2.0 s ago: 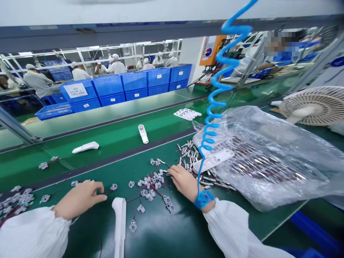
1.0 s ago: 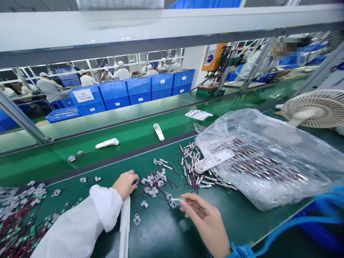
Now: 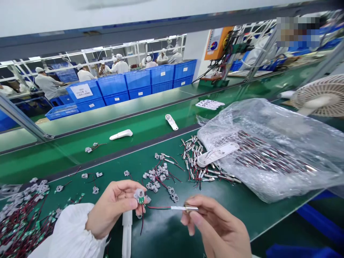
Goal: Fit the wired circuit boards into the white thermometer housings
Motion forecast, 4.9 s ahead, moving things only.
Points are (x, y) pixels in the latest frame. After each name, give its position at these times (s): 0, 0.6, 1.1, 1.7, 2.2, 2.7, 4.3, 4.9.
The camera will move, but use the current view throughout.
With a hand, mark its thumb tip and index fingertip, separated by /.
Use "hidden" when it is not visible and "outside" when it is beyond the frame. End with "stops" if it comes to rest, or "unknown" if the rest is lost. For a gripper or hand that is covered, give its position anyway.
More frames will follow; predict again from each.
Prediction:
white thermometer housing: (121, 134) (121, 134) (121, 134) (121, 134) (121, 134) (121, 134) (123, 145) outside
grey holder with wired circuit board: (140, 196) (137, 183) (147, 180) (151, 186) (159, 193) (169, 206) (93, 202) (84, 220)
metal probe with white sleeve and wires: (182, 209) (169, 220) (172, 216) (175, 211) (172, 209) hidden (82, 204) hidden
left hand: (142, 199)/(146, 191) (142, 183)/(140, 168) (147, 177)/(148, 173) (145, 182)/(151, 175) (156, 191)/(156, 181) (166, 215)/(170, 211) (87, 201)/(89, 199) (80, 224)/(83, 218)
right hand: (193, 210)/(188, 204) (176, 220)/(178, 226) unknown

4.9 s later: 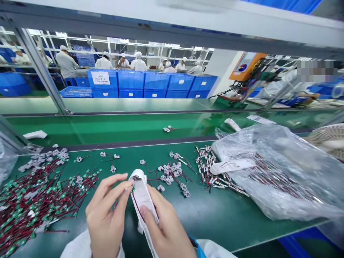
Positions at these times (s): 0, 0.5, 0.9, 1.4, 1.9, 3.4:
white thermometer housing: (145, 208) (150, 226) (151, 228) (149, 229) (147, 228) (147, 223)
grey holder with wired circuit board: (132, 186) (135, 188) (136, 187) (133, 185) (135, 183) (140, 183)
left hand: (127, 189)/(134, 183) (127, 194)/(137, 188) (127, 195)/(138, 189) (130, 190)/(136, 189) (133, 189)/(140, 186) (133, 184)/(139, 182)
right hand: (142, 204)/(135, 180) (141, 210)/(132, 189) (143, 209)/(131, 193) (140, 206)/(134, 181) (141, 206)/(138, 177) (147, 210)/(140, 183)

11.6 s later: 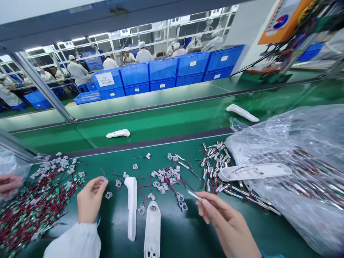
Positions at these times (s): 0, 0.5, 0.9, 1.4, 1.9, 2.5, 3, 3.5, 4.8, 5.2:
grey holder with wired circuit board: (102, 181) (116, 203) (135, 204) (130, 208) (111, 208) (116, 207) (118, 210) (123, 212) (119, 246) (128, 241)
pair of wired metal probes with white sleeves: (193, 195) (146, 212) (131, 180) (131, 188) (139, 212) (141, 212) (140, 220) (123, 212) (122, 244) (133, 240)
left hand: (108, 181)/(107, 179) (111, 203)/(114, 195) (129, 208)/(133, 204) (123, 200)/(122, 207) (102, 200)/(104, 203) (109, 202)/(110, 197) (110, 202)/(111, 201) (113, 207)/(117, 187) (122, 249)/(110, 230) (114, 237)/(116, 229)
right hand: (202, 200)/(195, 196) (155, 200)/(149, 200) (136, 177)/(134, 177) (142, 188)/(137, 188) (150, 205)/(141, 204) (153, 205)/(142, 208) (155, 223)/(140, 214) (129, 220)/(120, 211) (132, 253)/(111, 240) (132, 250)/(121, 242)

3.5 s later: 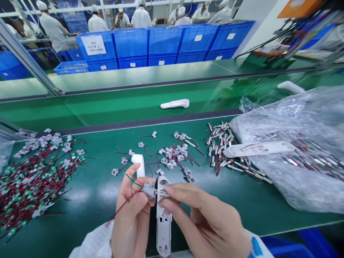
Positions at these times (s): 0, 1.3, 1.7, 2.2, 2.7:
grey holder with wired circuit board: (149, 191) (163, 233) (168, 225) (128, 184) (110, 166)
pair of wired metal probes with white sleeves: (162, 193) (172, 230) (177, 222) (135, 186) (115, 169)
left hand: (143, 188)/(138, 165) (168, 234)/(152, 215) (155, 221)/(152, 211) unknown
right hand: (166, 201)/(165, 194) (179, 236)/(171, 233) (176, 232)/(164, 225) unknown

